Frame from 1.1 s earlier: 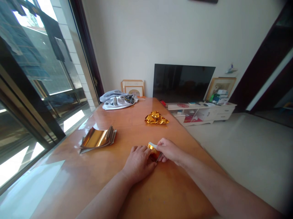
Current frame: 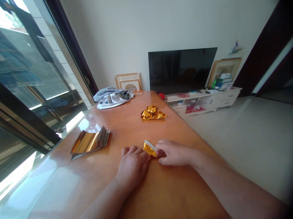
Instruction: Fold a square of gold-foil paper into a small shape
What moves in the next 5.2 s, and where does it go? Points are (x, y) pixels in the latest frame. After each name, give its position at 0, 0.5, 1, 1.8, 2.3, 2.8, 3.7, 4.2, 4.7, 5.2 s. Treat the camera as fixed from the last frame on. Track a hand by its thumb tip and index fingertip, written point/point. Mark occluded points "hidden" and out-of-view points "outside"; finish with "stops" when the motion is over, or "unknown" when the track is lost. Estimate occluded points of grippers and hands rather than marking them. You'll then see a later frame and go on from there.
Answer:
left hand: (150, 158)/(149, 163) (150, 155)/(148, 160) (150, 153)/(147, 158) (150, 150)/(147, 154) (151, 150)/(148, 155) (151, 149)/(148, 154) (151, 150)/(148, 153) (150, 150)/(149, 151) stops
right hand: (164, 160)/(160, 158) (164, 157)/(160, 157) (164, 156)/(161, 158) (163, 152)/(162, 153) (167, 160)/(163, 159) (169, 166)/(160, 162) (170, 167)/(162, 164) (170, 167)/(164, 165) (161, 160)/(158, 160) (159, 161)/(154, 162)

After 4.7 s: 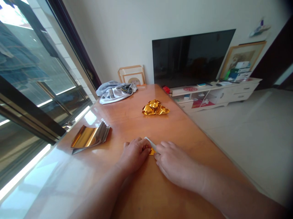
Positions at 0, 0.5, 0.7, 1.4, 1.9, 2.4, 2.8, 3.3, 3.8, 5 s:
small folded gold-foil paper: (152, 148) (151, 149) (150, 150) (147, 150) (146, 151) (147, 150) stops
left hand: (149, 149)/(150, 149) (148, 150)/(149, 150) (147, 151)/(149, 150) (145, 150)/(150, 151) (144, 147)/(149, 152) (146, 153)/(150, 152) (145, 153)/(149, 151) (145, 152)/(148, 151) (143, 153)/(147, 149) (144, 151)/(145, 150)
right hand: (159, 160)/(157, 160) (157, 160)/(153, 161) (156, 162)/(153, 162) (153, 165)/(149, 162) (149, 165)/(146, 160) (151, 166)/(147, 162) (151, 166)/(149, 162) (158, 167)/(156, 163) (163, 160)/(165, 166) (156, 153)/(156, 155)

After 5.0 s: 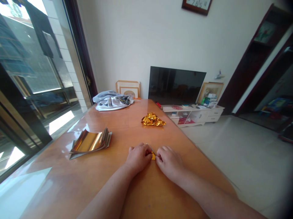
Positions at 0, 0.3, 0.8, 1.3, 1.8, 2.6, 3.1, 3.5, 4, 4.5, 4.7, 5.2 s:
small folded gold-foil paper: (153, 156) (152, 154) (154, 156) (152, 155) (151, 155) (149, 147) (150, 145) (145, 143) (147, 146) (149, 146) (147, 145) (146, 145)
left hand: (149, 155)/(150, 154) (149, 155)/(152, 146) (150, 155)/(150, 153) (150, 154)/(150, 153) (149, 145)/(149, 143) (149, 143)/(146, 137) (150, 142)/(149, 140) (146, 139)/(147, 144) (147, 140)/(150, 147) (148, 140)/(150, 145) (146, 140)/(148, 144) (144, 139)/(145, 144)
right hand: (160, 157)/(160, 159) (159, 157)/(159, 159) (161, 152)/(162, 157) (158, 155)/(160, 157) (157, 155)/(159, 157) (156, 152)/(156, 154) (159, 146)/(158, 149) (150, 143)/(153, 146) (152, 144)/(155, 149) (152, 143)/(155, 149) (154, 142)/(152, 149) (157, 143)/(159, 150)

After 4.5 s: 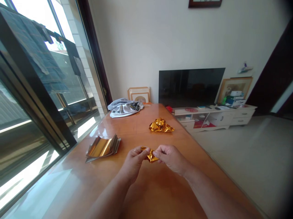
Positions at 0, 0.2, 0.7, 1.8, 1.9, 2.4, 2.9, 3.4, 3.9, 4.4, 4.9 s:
small folded gold-foil paper: (151, 156) (150, 155) (149, 154) (152, 162) (151, 162) (151, 159) (150, 154) (150, 153) stops
left hand: (150, 150)/(152, 155) (148, 149)/(151, 153) (146, 148)/(148, 153) (153, 155)/(150, 159) (152, 154)/(151, 160) (143, 145)/(150, 156) (149, 151)/(147, 152) (149, 150)/(148, 151) (147, 149)/(149, 155) (147, 151)/(147, 153) (149, 150)/(147, 147)
right hand: (155, 152)/(158, 158) (156, 152)/(155, 158) (160, 152)/(163, 160) (152, 158)/(154, 160) (152, 157)/(154, 160) (154, 157)/(156, 159) (154, 153)/(154, 155) (152, 152)/(154, 156) (153, 154)/(153, 155) stops

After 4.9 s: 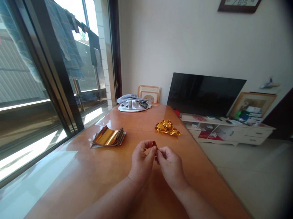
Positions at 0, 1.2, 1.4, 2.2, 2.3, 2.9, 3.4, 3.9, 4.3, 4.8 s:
small folded gold-foil paper: (155, 150) (154, 149) (154, 150) (154, 151) (154, 151) (153, 152) (153, 154) (154, 154) (153, 156) (153, 157)
left hand: (155, 148)/(154, 144) (155, 146)/(154, 147) (155, 146)/(153, 149) (155, 146)/(154, 151) (155, 146)/(153, 151) (154, 145)/(154, 151) (155, 146)/(156, 148) (155, 145)/(155, 150) (154, 146)/(155, 150) (155, 145)/(153, 152)

